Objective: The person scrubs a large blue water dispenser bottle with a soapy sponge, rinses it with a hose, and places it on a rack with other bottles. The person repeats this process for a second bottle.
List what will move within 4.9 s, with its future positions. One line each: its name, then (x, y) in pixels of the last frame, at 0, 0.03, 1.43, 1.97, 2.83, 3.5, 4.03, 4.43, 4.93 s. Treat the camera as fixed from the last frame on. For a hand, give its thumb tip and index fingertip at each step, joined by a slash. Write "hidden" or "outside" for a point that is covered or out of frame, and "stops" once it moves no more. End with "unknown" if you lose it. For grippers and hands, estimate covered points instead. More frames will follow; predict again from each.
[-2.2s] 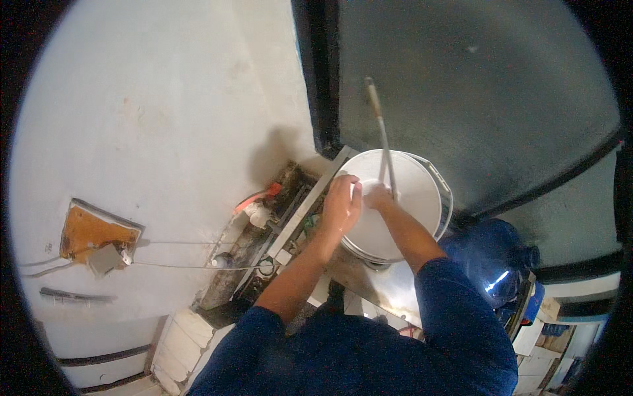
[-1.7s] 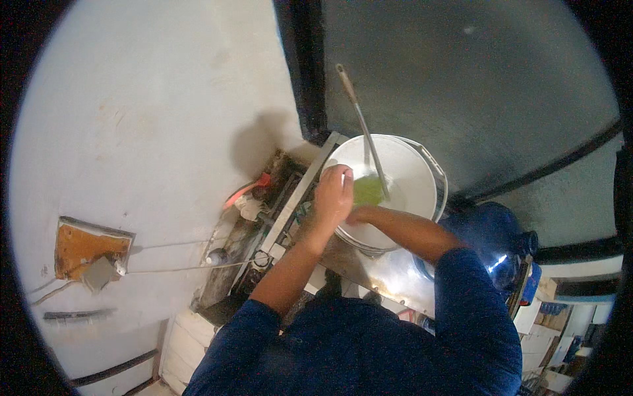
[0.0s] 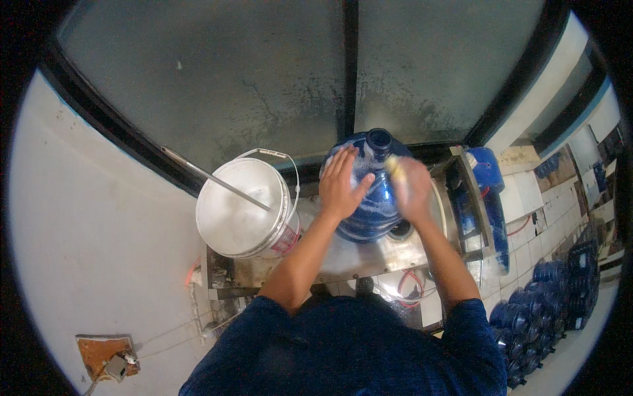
soapy yellow sponge: (397, 170) (401, 158) (384, 137) (401, 150) (348, 207) (372, 199) (372, 181) (397, 139) (400, 146)
left hand: (372, 176)/(355, 150) (374, 179)/(355, 151) (375, 139)/(351, 115) (386, 137)/(379, 130) (387, 136)/(366, 124) (382, 136)/(361, 123) (378, 138)/(358, 125) (383, 132)/(363, 119) (392, 155)/(389, 143)
right hand: (393, 173)/(396, 159) (400, 164)/(404, 153) (375, 125)/(364, 130) (396, 157)/(399, 146) (343, 218)/(332, 200) (367, 202)/(375, 180) (372, 191)/(380, 168) (400, 143)/(397, 136) (401, 150)/(395, 142)

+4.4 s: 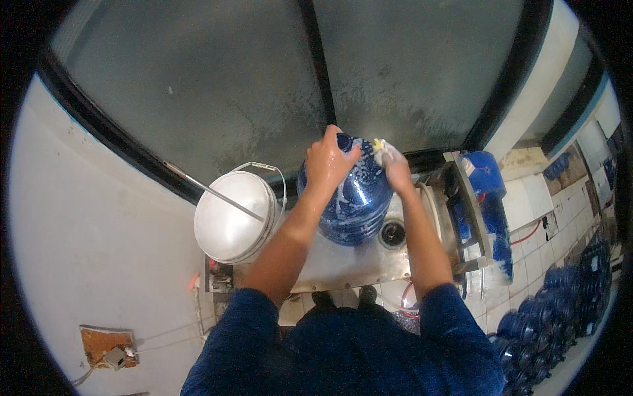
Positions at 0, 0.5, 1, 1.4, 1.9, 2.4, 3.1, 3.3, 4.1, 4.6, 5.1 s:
soapy yellow sponge: (381, 149) (384, 156) (374, 149) (383, 168) (390, 172) (392, 175) (381, 148) (382, 197) (377, 148) (362, 140) (363, 154)
left hand: (357, 145)/(338, 133) (367, 167)/(363, 155) (357, 163)/(352, 152) (348, 154)/(340, 148) (355, 160)/(344, 151) (358, 155)/(349, 145) (358, 151)/(353, 144) (342, 147)/(327, 144) (361, 149)/(355, 141) (357, 142)/(345, 135) (339, 163)/(325, 151)
right hand: (385, 153)/(383, 147) (387, 160)/(382, 152) (376, 145)/(368, 142) (385, 166)/(377, 158) (393, 173)/(387, 161) (393, 179)/(388, 168) (382, 150)/(379, 143) (380, 186)/(381, 169) (379, 150)/(372, 142) (357, 147)/(352, 137) (358, 161)/(361, 143)

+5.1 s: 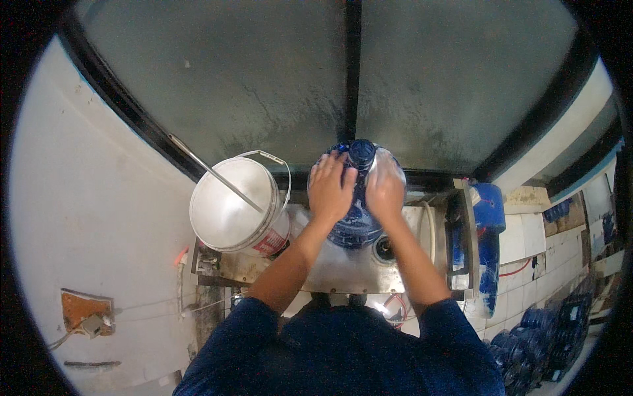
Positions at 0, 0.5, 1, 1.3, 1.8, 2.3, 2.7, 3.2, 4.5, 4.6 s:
large blue water bottle: (357, 196) (362, 192) (370, 208) (355, 208) (357, 199) (356, 202) (346, 198) (344, 207) (384, 204) (385, 205)
soapy yellow sponge: (379, 166) (327, 153) (340, 203) (395, 180) (388, 157) (386, 154) (377, 175) (391, 197) (456, 199) (459, 200)
left hand: (353, 170)/(341, 154) (315, 171)/(307, 158) (388, 193)/(390, 161) (387, 172)/(377, 151) (384, 165)/(372, 138) (374, 177)/(376, 159) (362, 159)/(353, 148) (360, 190)/(341, 162) (299, 196)/(299, 182) (302, 194)/(304, 184)
right hand: (372, 172)/(379, 154) (315, 167)/(320, 158) (343, 212)/(341, 197) (397, 188)/(402, 169) (382, 163)/(386, 147) (389, 156)/(385, 149) (377, 181)/(376, 163) (387, 185)/(383, 168) (448, 189)/(444, 194) (446, 193)/(448, 195)

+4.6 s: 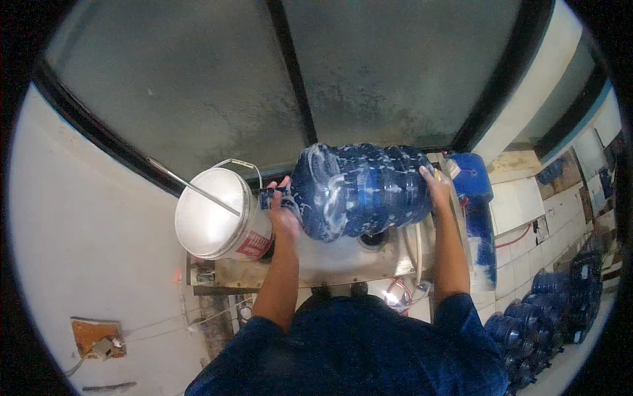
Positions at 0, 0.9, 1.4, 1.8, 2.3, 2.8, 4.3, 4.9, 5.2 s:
large blue water bottle: (358, 191) (352, 203) stops
soapy yellow sponge: (436, 175) (418, 183) (406, 194) (384, 160) (384, 158) (382, 163) (334, 188) (353, 179) (331, 181)
left hand: (274, 192)/(276, 183) (283, 218)/(292, 232) (314, 180)/(295, 181) (309, 190)/(298, 187) (310, 188)/(300, 185) (315, 190)/(302, 185) (300, 184)/(306, 184) (317, 193)/(305, 181) (316, 193)/(305, 182)
right hand: (421, 169)/(424, 172) (408, 180)/(415, 171) (394, 204)/(404, 188) (377, 164)/(382, 161) (375, 162)/(380, 165) (370, 166)/(377, 162) (325, 195)/(326, 181) (341, 182)/(347, 170) (317, 194)/(319, 184)

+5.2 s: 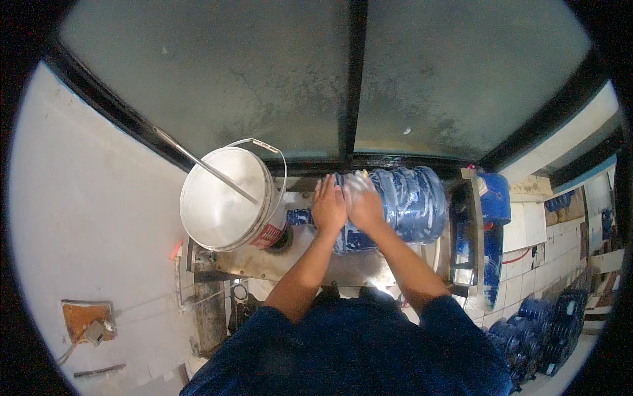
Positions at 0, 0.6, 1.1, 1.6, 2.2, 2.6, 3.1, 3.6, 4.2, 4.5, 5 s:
large blue water bottle: (378, 210) (374, 209) (376, 208) (371, 210) (378, 196) (378, 204) (377, 204) (378, 203) (375, 202) (375, 206) (379, 205)
soapy yellow sponge: (361, 180) (387, 186) (407, 173) (420, 163) (434, 217) (433, 172) (431, 181) (408, 203) (383, 180) (381, 161) (382, 164)
right hand: (345, 192)/(347, 181) (380, 189)/(384, 178) (399, 172)/(405, 167) (412, 165)/(422, 165) (428, 212)/(446, 201) (414, 174)/(421, 170) (419, 182)/(427, 170) (393, 202)/(400, 186) (375, 186)/(379, 173) (375, 171)/(380, 166) (374, 164)/(377, 161)

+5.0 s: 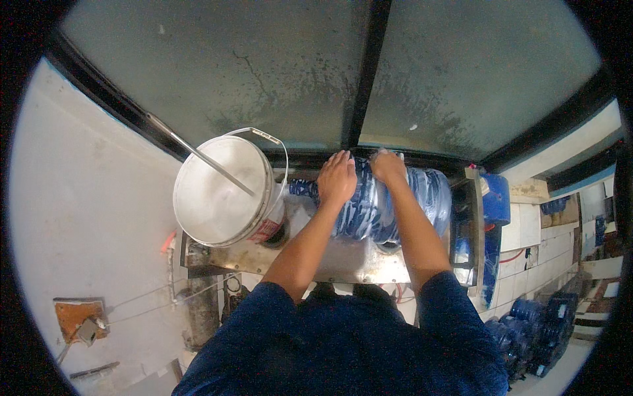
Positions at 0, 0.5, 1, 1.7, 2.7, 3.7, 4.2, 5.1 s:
soapy yellow sponge: (384, 158) (368, 166) (365, 198) (371, 162) (413, 204) (426, 182) (443, 186) (438, 214)
left hand: (351, 161)/(345, 153) (348, 156)/(344, 152) (342, 157)/(345, 155) (355, 166)/(350, 155) (342, 174)/(340, 159) (340, 174)/(335, 159) (344, 178)/(336, 162) (353, 174)/(341, 155)
right hand: (376, 159)/(379, 156) (356, 172)/(361, 163) (355, 204)/(359, 181) (362, 174)/(370, 160) (397, 210)/(400, 190) (421, 184)/(428, 174) (436, 187)/(442, 183) (428, 216)/(447, 204)

